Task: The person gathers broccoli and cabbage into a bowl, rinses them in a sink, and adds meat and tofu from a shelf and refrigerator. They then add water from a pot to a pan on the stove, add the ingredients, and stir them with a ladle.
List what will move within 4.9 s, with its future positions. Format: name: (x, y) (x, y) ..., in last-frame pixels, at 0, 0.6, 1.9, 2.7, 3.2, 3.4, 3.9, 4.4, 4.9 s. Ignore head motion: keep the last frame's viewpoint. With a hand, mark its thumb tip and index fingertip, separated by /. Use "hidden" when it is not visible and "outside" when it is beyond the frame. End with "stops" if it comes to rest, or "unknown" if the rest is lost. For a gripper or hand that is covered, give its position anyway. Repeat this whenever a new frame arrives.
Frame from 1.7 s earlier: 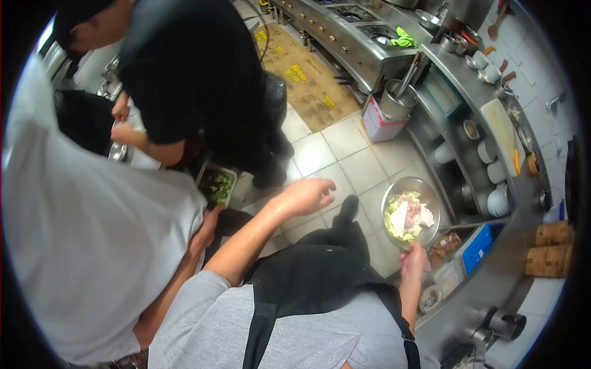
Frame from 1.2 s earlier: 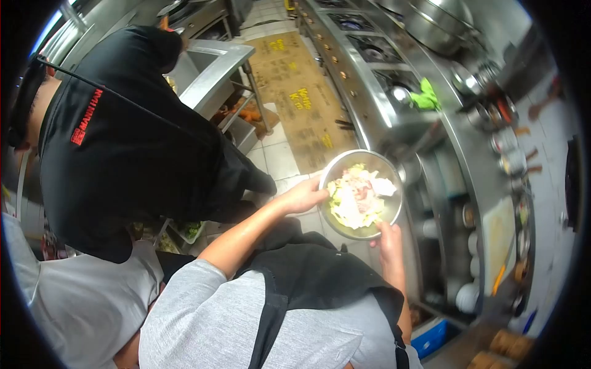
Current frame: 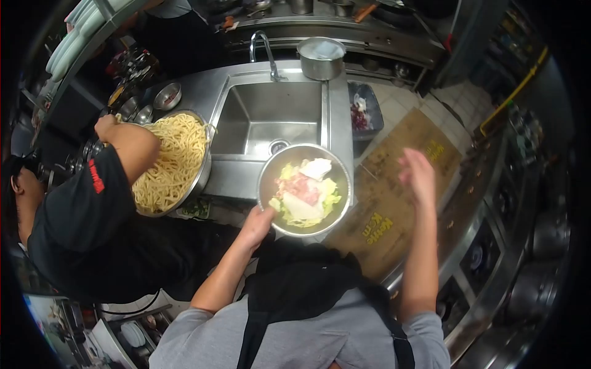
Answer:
steel bowl of vegetables, meat and tofu: (305, 190) (272, 136) (266, 112) (275, 108) (269, 105) (265, 100) (299, 85) (317, 67) (302, 70)
left hand: (275, 209)/(282, 207) (255, 162)/(260, 162) (256, 130)/(264, 130) (263, 125)/(270, 127) (249, 116)/(255, 120) (247, 105)/(235, 108) (310, 89)/(278, 80) (332, 72)/(300, 64) (319, 72)/(287, 66)
right hand: (408, 151)/(402, 150) (286, 82)/(286, 86) (261, 110)/(259, 107) (267, 109)/(266, 109) (288, 95)/(286, 106) (286, 95)/(281, 106) (318, 92)/(315, 95) (335, 73)/(342, 73) (322, 75)/(336, 73)

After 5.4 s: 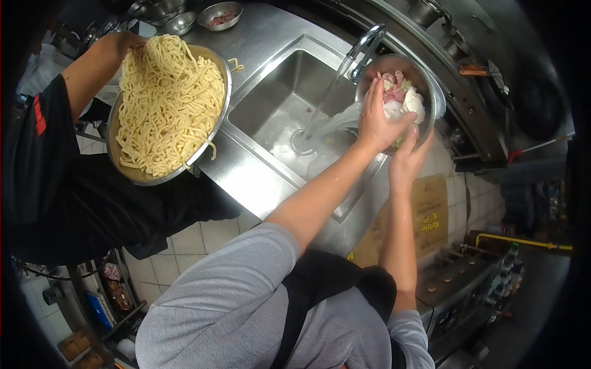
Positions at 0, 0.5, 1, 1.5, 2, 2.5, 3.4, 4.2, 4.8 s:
steel bowl of vegetables, meat and tofu: (396, 101) (436, 67) (430, 181) (388, 344) outside stops
left hand: (411, 116)/(378, 76) (453, 90)/(419, 32) (387, 128)/(378, 121) (350, 68)/(350, 80) (317, 88)/(316, 91) (328, 94)/(319, 102) (362, 68)/(367, 89) (372, 106)/(362, 113) (374, 271)/(374, 264)
right hand: (413, 126)/(431, 120) (453, 104)/(474, 99) (440, 206)/(428, 197) (377, 358)/(375, 348) outside (351, 364)/(353, 359) (416, 205)/(415, 203) (203, 328)/(199, 326) outside

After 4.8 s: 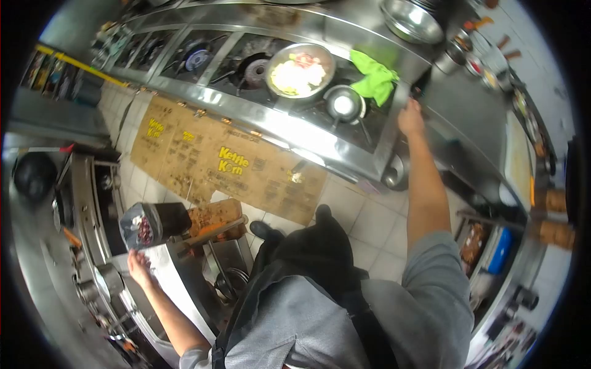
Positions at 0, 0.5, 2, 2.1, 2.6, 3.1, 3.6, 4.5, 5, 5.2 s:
long steel ladle: hidden (406, 135) (309, 185) (286, 205) (167, 179) (166, 146) (172, 179) (152, 194) (107, 211) (103, 196)
gray frying pan with black handle: hidden hidden hidden hidden hidden hidden (203, 116) (176, 149) (129, 110) (142, 71)
left hand: (132, 250)/(134, 247) (156, 224)/(160, 227) (130, 71)/(129, 74) (133, 62)/(132, 66) (130, 103)/(132, 102) (148, 125)/(149, 124) (210, 112)/(209, 116) (152, 149)/(154, 146) (111, 114)/(116, 111) (119, 91)/(123, 88)
right hand: (403, 108)/(409, 97) (408, 123)/(410, 119) (278, 179)/(275, 187) (248, 192)/(251, 206) (142, 186)/(143, 194) (150, 160)/(151, 164) (142, 179)/(138, 181) (126, 180)/(124, 182) (101, 198)/(98, 199) (99, 193)/(98, 194)

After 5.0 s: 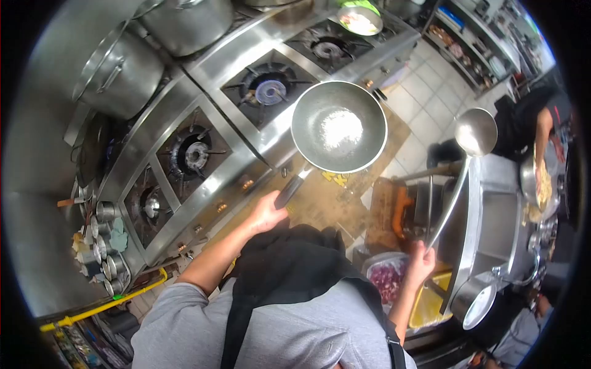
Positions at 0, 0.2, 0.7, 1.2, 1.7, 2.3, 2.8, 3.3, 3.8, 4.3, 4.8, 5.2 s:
long steel ladle: (459, 184) (461, 153) (397, 131) (328, 161) (386, 155) hidden (85, 35) (94, 48) (98, 28) (214, 4) (294, 27) outside
gray frying pan with black handle: (339, 127) (294, 94) (261, 79) stops
left hand: (284, 208)/(282, 201) (254, 178)/(253, 172) (231, 143)/(228, 142) (227, 147)/(226, 145) (227, 152)/(220, 145) (217, 151)/(216, 145) (182, 160)/(184, 155) (174, 171)/(177, 168) (175, 168)/(178, 166) (205, 151)/(200, 147) (221, 150)/(214, 144) (230, 216)/(226, 217)
right hand: (420, 241)/(418, 251) (429, 219)/(426, 230) (383, 193)/(385, 197) (349, 200)/(356, 200) (391, 207)/(395, 204) unknown

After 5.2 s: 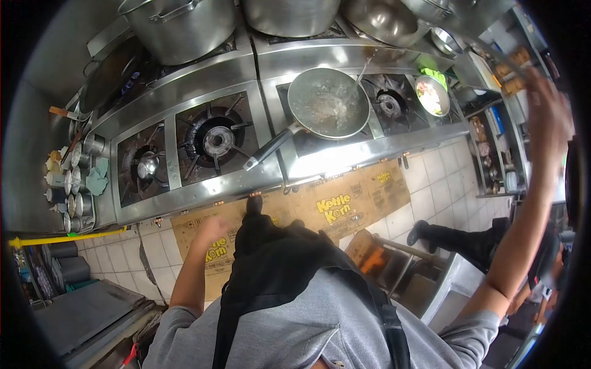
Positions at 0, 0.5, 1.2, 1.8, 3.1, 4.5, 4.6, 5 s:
long steel ladle: (452, 35) outside outside outside hidden outside outside (401, 80)
left hand: (231, 223)/(225, 221) (212, 244)/(206, 244) (199, 239)/(195, 240) (206, 236)/(204, 239) (194, 219)/(190, 222) (195, 224)/(191, 225) (198, 224)/(194, 224) (225, 230)/(221, 232)

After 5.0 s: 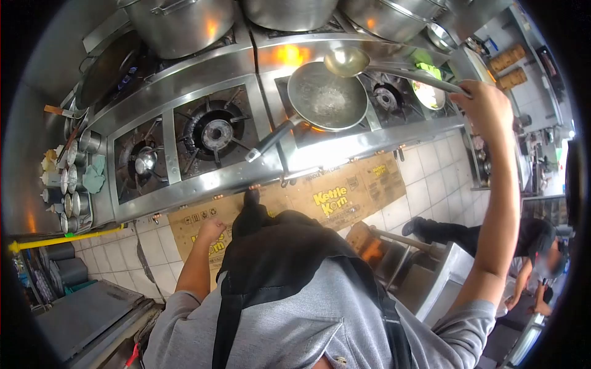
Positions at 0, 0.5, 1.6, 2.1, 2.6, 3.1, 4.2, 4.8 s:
steel bowl of vegetables, meat and tofu: (428, 91) (428, 91) (428, 91) (428, 91) (428, 91) (428, 91) (432, 90) (403, 72)
long steel ladle: (402, 74) (505, 32) outside outside outside (395, 75) (464, 194) (456, 160)
left hand: (225, 224)/(221, 225) (235, 230)/(230, 232) (215, 235)/(213, 237) (213, 231)/(210, 234) (217, 224)/(213, 227) (242, 209)/(239, 209) (417, 92)/(414, 97) (378, 69)/(373, 74)

